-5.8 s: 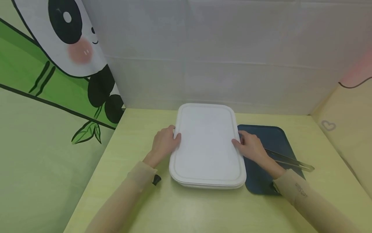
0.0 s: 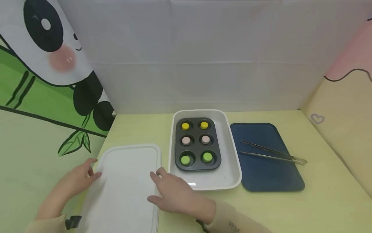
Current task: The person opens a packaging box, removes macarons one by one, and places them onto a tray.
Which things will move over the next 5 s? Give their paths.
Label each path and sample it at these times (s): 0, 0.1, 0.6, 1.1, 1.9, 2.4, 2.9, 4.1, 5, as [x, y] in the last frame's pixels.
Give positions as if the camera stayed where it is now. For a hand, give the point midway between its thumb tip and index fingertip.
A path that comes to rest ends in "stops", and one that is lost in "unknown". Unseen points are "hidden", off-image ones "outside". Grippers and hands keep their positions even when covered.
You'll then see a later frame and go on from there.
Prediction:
metal tongs: [273, 153] [273, 153] [273, 153] [273, 153] [273, 153] [269, 153] [270, 153] [269, 130] [239, 117]
left hand: [95, 167] [99, 162] [124, 140] [148, 132] [165, 139] [167, 143] stops
right hand: [146, 184] [149, 179] [178, 151] [210, 136] [253, 141] [260, 153] [260, 156] [264, 133] [229, 120]

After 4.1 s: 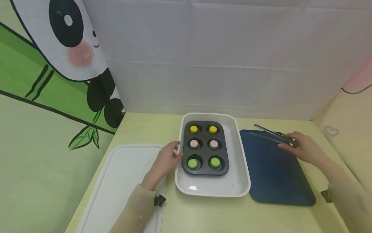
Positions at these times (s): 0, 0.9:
metal tongs: [284, 139] [253, 123]
right hand: [275, 142] [239, 125]

